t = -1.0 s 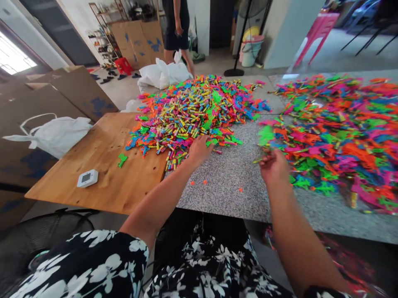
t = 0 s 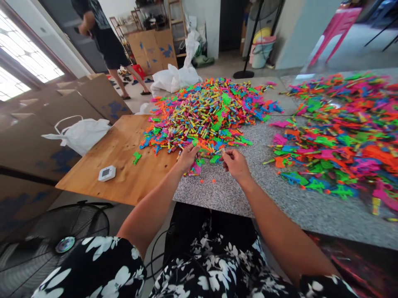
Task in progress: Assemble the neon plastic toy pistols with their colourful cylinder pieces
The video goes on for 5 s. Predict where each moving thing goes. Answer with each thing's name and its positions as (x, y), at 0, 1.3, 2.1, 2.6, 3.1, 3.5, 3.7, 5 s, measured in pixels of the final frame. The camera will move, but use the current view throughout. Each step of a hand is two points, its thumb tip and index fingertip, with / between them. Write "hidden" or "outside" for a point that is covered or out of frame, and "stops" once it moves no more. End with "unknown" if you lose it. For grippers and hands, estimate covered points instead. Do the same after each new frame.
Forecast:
green toy pistol: (215, 159) (215, 160) (224, 174) (214, 160) (214, 160) hidden hidden hidden
colourful cylinder piece: (223, 151) (219, 156) (225, 166) (225, 150) hidden hidden hidden hidden
pink toy pistol: (197, 169) (197, 169) (194, 167) (192, 166) (194, 172) (195, 164) (202, 162) (213, 159)
colourful cylinder piece: hidden hidden hidden hidden hidden (209, 160) (204, 168) (219, 166)
right hand: (222, 154)/(224, 155) (222, 157)/(222, 155) (228, 165)/(226, 165) (226, 153)/(225, 152) unknown

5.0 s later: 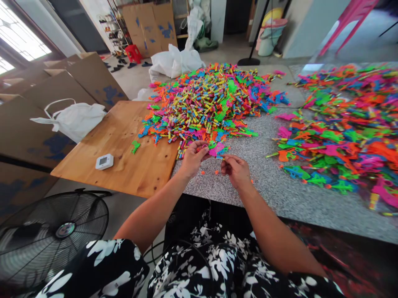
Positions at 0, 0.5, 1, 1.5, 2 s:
green toy pistol: hidden hidden hidden (217, 158) (205, 150)
pink toy pistol: (216, 150) (225, 152) (321, 132) hidden hidden
colourful cylinder piece: (222, 157) (233, 156) hidden hidden hidden
left hand: (210, 147)/(206, 144) (219, 151)/(215, 149) (223, 147)/(221, 143) (216, 161)/(217, 158) (212, 155)/(207, 156)
right hand: (225, 157)/(222, 157) (236, 155)/(233, 156) (300, 146)/(294, 149) (226, 146)/(221, 144) (222, 150)/(221, 149)

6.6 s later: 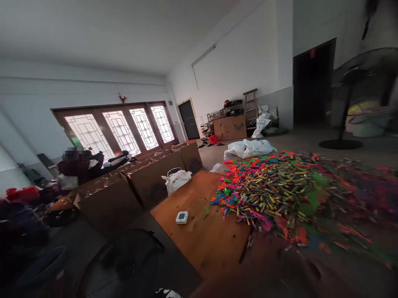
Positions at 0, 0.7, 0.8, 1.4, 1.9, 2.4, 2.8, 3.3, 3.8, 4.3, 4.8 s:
pink toy pistol: hidden (266, 223) (266, 223) (267, 221) (304, 262) (315, 275) (315, 286) outside hidden hidden hidden
colourful cylinder piece: hidden (307, 253) (311, 253) (319, 258) (327, 256) (328, 265) (328, 277) outside hidden hidden hidden
left hand: (285, 253)/(288, 245) (260, 231)/(261, 229) (266, 233)/(259, 229) (262, 224)/(262, 226) (300, 253)/(299, 257) (311, 267)/(313, 271) (313, 275)/(305, 279) outside (302, 278)/(296, 255) (278, 236)/(281, 233) (308, 237)/(310, 238)
right hand: (303, 258)/(300, 264) (309, 259)/(303, 255) (310, 259)/(306, 255) (313, 259)/(312, 263) (315, 253)/(314, 254) (327, 276)/(320, 265) (334, 286)/(318, 268) outside outside (294, 232)/(299, 228) (320, 264)/(321, 267)

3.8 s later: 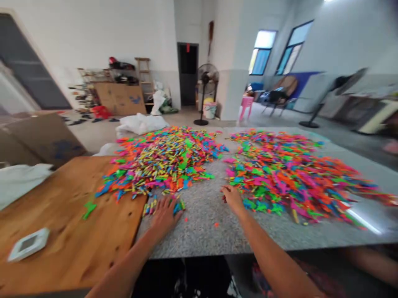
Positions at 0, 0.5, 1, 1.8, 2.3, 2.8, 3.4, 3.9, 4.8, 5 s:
blue toy pistol: hidden hidden (181, 186) (190, 190) (192, 192) (194, 192) (196, 196) hidden hidden hidden
colourful cylinder piece: hidden hidden (187, 195) (196, 198) (194, 201) (197, 200) (198, 202) hidden hidden hidden
left hand: (179, 212)/(176, 200) (166, 194)/(168, 191) (181, 185)/(183, 184) (188, 186)/(188, 188) (190, 188)/(191, 191) (194, 189)/(194, 190) (195, 192)/(194, 196) (170, 194)/(171, 192) (190, 203)/(184, 195) (192, 202)/(183, 197)
right hand: (221, 187)/(218, 188) (175, 186)/(178, 182) (186, 197)/(187, 198) (196, 199)/(195, 199) (194, 202)/(192, 203) (197, 201)/(196, 204) (200, 199)/(199, 200) (219, 180)/(217, 181) (192, 198)/(193, 198) (190, 201)/(190, 200)

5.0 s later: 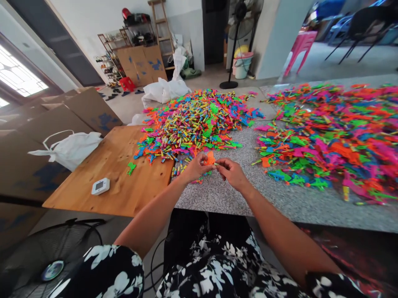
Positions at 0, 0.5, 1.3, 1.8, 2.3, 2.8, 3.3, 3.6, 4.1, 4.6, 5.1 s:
orange toy pistol: (210, 158) (209, 157) (214, 166) hidden hidden hidden hidden hidden hidden hidden hidden
colourful cylinder piece: (216, 164) (222, 164) (225, 166) hidden hidden hidden hidden hidden hidden hidden hidden
green toy pistol: hidden hidden hidden hidden (204, 172) (206, 172) (206, 174) (209, 165) (213, 168) (211, 172) (213, 174)
blue-tipped cylinder piece: hidden hidden hidden hidden (214, 161) (217, 167) (216, 170) (219, 166) (218, 165) (215, 169) (218, 169)
left hand: (216, 167)/(207, 163) (216, 163)/(213, 162) (214, 170)/(213, 171) (195, 157)/(191, 157) unknown
right hand: (215, 166)/(214, 166) (221, 166)/(219, 163) (225, 165)/(225, 165) (208, 164)/(203, 161) (214, 164)/(214, 164) (217, 171)/(218, 170) (215, 172)/(217, 171) (218, 168)/(219, 167) (219, 166)/(218, 165) (217, 170)/(215, 169) (220, 169)/(221, 174)

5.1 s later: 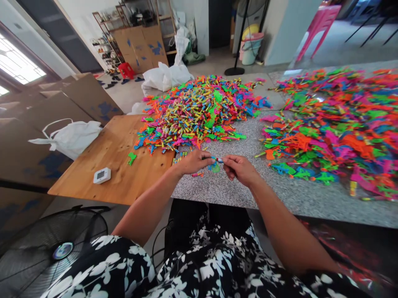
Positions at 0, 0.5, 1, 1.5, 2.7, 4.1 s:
green toy pistol: (215, 166) (228, 175) (229, 172) hidden hidden hidden
blue-tipped cylinder piece: (220, 161) (233, 169) (233, 168) hidden hidden hidden
pink toy pistol: hidden hidden hidden hidden (192, 159) (199, 149)
colourful cylinder piece: hidden hidden hidden hidden (221, 158) (203, 159)
left hand: (216, 162)/(209, 167) (233, 170)/(224, 173) (232, 172)/(230, 171) (232, 143)/(233, 136) (195, 151)/(193, 154) (196, 143)/(199, 152)
right hand: (222, 160)/(223, 166) (234, 169)/(238, 177) (236, 170)/(233, 173) (275, 140)/(272, 142) (222, 160)/(221, 161) (200, 160)/(204, 159)

